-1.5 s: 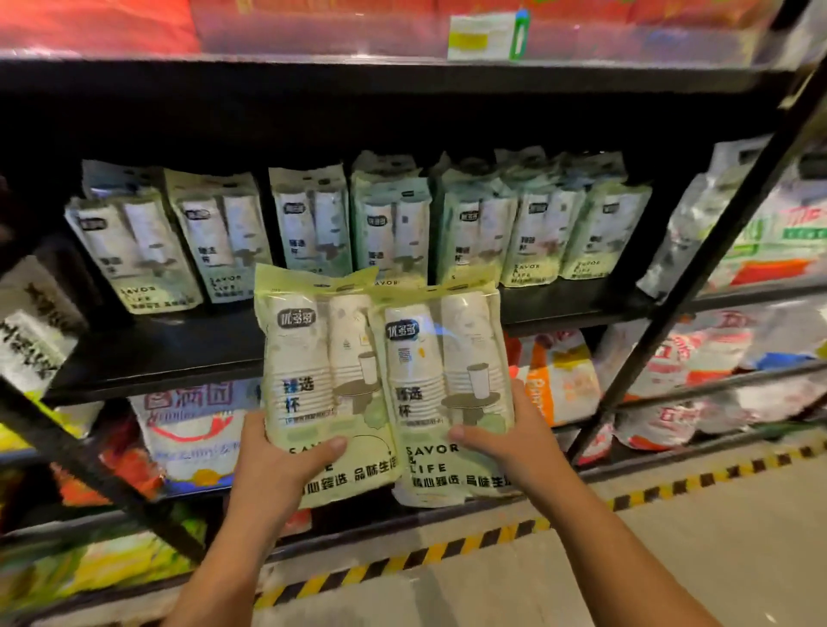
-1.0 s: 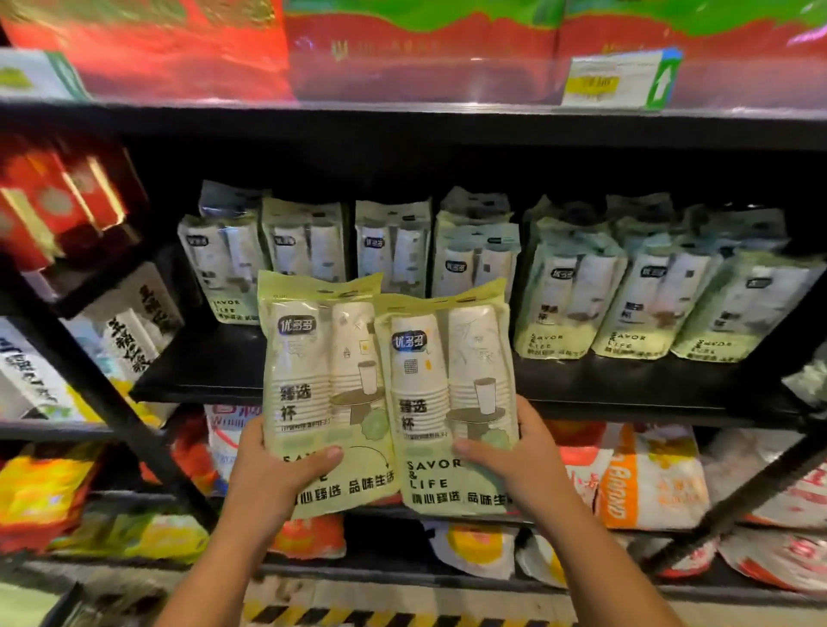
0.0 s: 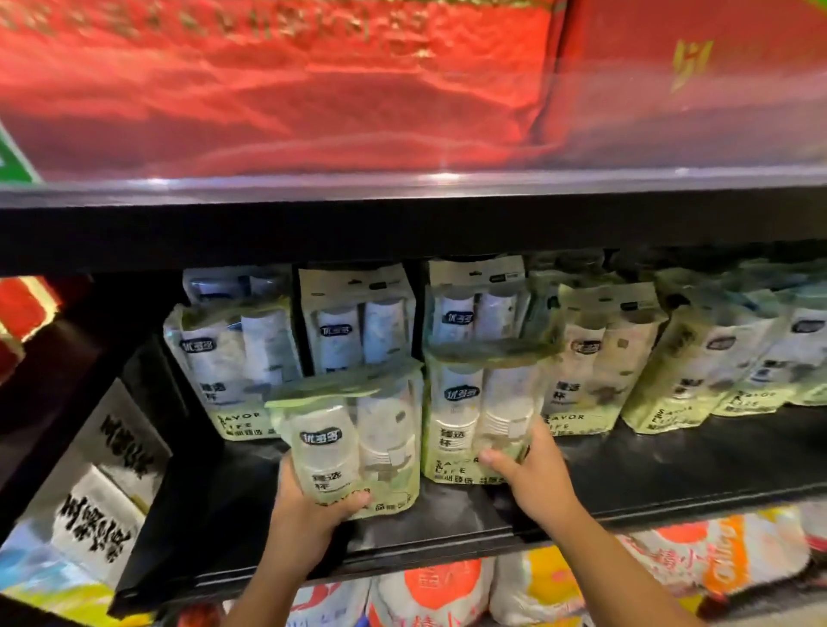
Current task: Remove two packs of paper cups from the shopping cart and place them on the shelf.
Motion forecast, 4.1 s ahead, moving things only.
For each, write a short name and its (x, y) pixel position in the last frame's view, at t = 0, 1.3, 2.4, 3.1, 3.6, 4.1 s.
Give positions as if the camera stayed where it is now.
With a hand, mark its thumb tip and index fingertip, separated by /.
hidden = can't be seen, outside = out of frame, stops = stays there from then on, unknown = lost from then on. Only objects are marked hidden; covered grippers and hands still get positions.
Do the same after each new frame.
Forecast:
green pack of paper cups: (351, 442) (360, 384) stops
green pack of paper cups: (481, 414) (473, 380) stops
left hand: (375, 512)/(325, 457) (355, 476)/(321, 459) outside unknown
right hand: (484, 461)/(499, 425) (495, 482)/(519, 448) outside unknown

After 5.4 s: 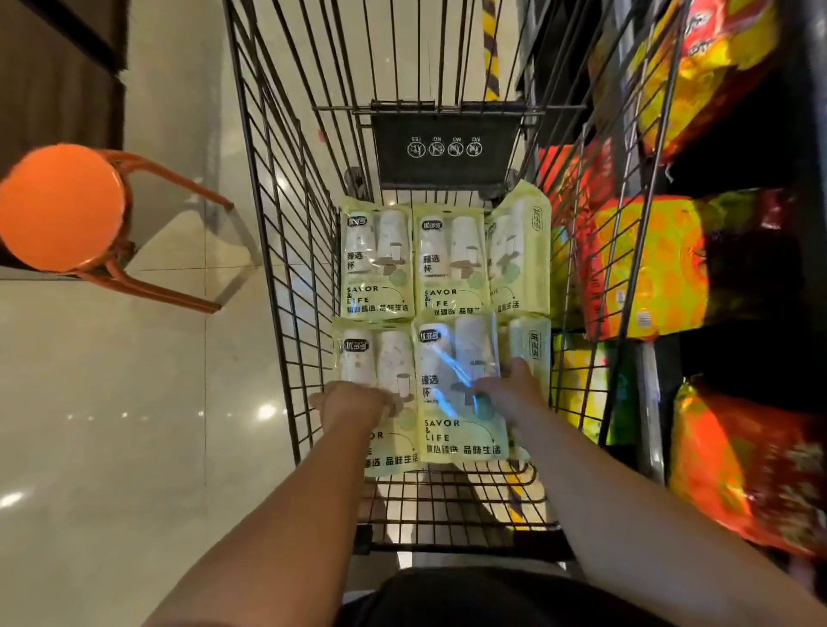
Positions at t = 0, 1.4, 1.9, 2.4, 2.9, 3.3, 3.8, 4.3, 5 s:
green pack of paper cups: (375, 388) (332, 435) outside outside outside outside hidden outside outside
green pack of paper cups: (459, 385) (496, 466) outside hidden hidden hidden hidden hidden hidden
left hand: (388, 402)/(347, 396) (355, 495)/(282, 411) outside outside unknown
right hand: (462, 392)/(490, 372) (478, 483)/(568, 367) outside outside unknown

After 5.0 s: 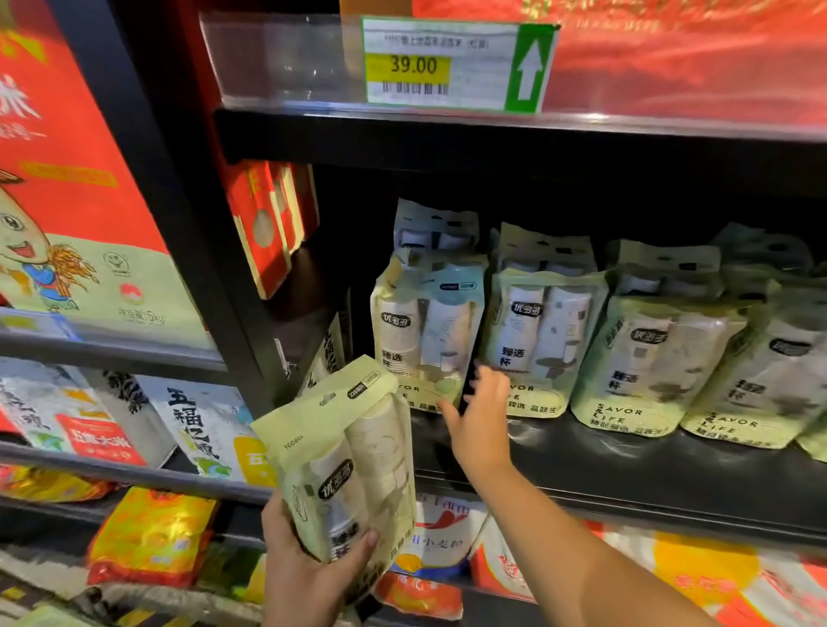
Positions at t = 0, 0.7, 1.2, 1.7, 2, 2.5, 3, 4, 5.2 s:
green pack of paper cups: (346, 478) (414, 405) (403, 376) (403, 381) (412, 380) stops
left hand: (379, 542)/(309, 477) (432, 465)/(392, 402) (405, 417)/(380, 383) (412, 420)/(387, 386) (404, 472)/(382, 425) outside outside outside outside
right hand: (440, 401)/(470, 372) (556, 464)/(554, 453) (555, 461)/(553, 452) (554, 462)/(553, 449) (551, 475)/(555, 438) (480, 605)/(470, 545) outside outside outside

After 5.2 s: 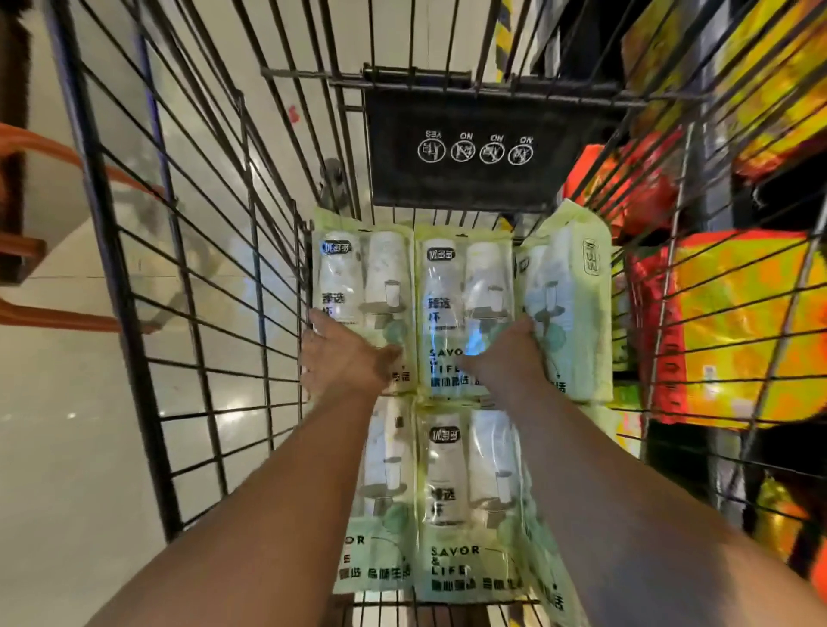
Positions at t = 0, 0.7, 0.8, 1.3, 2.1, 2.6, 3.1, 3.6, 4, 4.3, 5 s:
green pack of paper cups: (364, 300) (375, 242) (374, 241) (390, 243) hidden hidden hidden hidden hidden hidden hidden
green pack of paper cups: (465, 308) (467, 256) (473, 255) (640, 256) hidden hidden hidden hidden hidden hidden hidden
left hand: (398, 345)/(305, 308) (410, 294)/(344, 260) (407, 295)/(335, 252) (419, 382)/(304, 261) unknown
right hand: (454, 364)/(520, 328) (451, 316)/(515, 279) (455, 320)/(527, 272) (552, 407)/(641, 360) unknown

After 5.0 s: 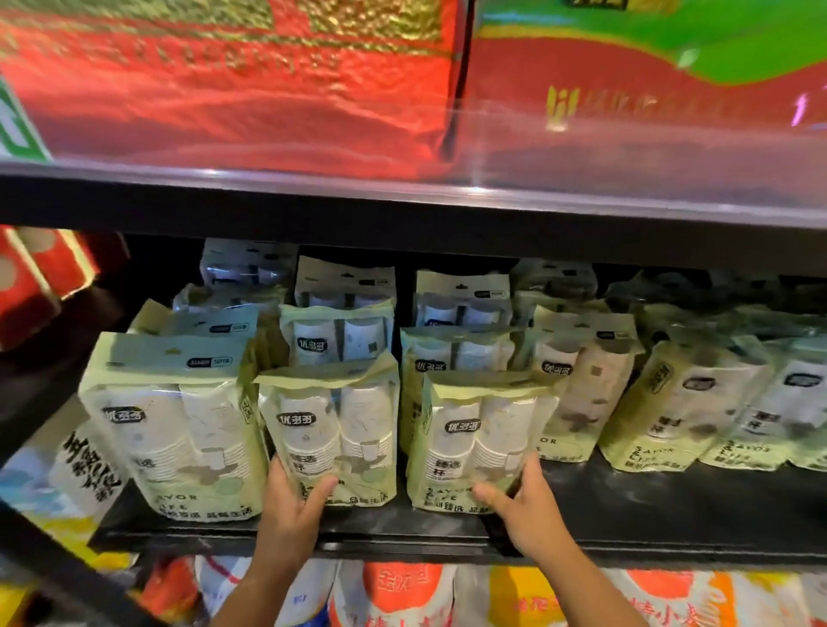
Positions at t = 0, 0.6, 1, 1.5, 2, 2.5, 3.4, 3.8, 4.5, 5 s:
left hand: (339, 475)/(308, 445) (329, 599)/(289, 572) outside outside unknown
right hand: (477, 495)/(495, 451) (522, 523)/(529, 498) outside outside outside outside outside outside outside outside

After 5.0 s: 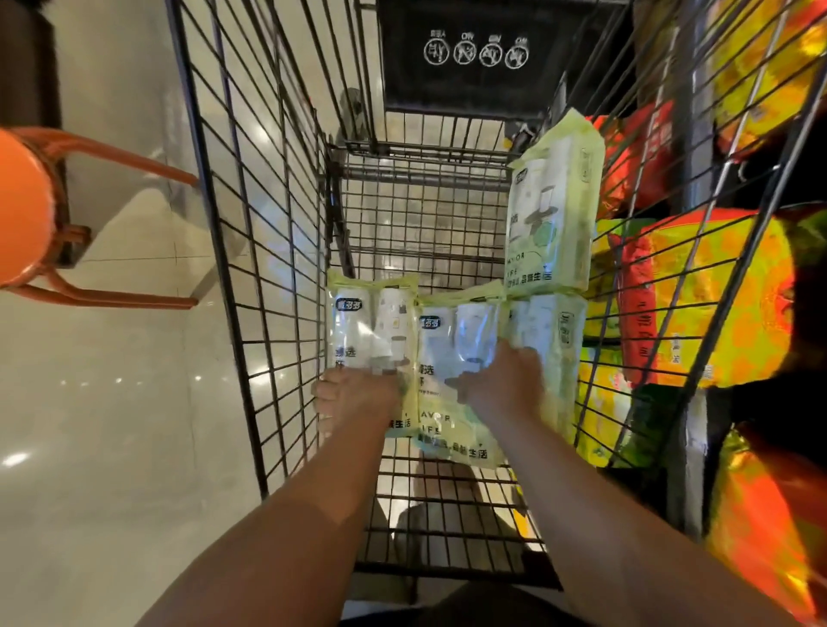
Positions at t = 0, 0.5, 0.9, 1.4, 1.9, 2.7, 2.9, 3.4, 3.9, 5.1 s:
green pack of paper cups: (371, 352) (390, 348) (397, 347) (357, 300) hidden hidden hidden hidden hidden outside
green pack of paper cups: (459, 372) (466, 368) (468, 375) (538, 341) hidden hidden hidden hidden hidden hidden
left hand: (397, 380)/(321, 379) (399, 375)/(341, 363) (424, 378)/(371, 362) (383, 372)/(316, 330) unknown
right hand: (454, 379)/(493, 349) (438, 384)/(499, 322) (441, 407)/(502, 329) (523, 395)/(608, 291) unknown

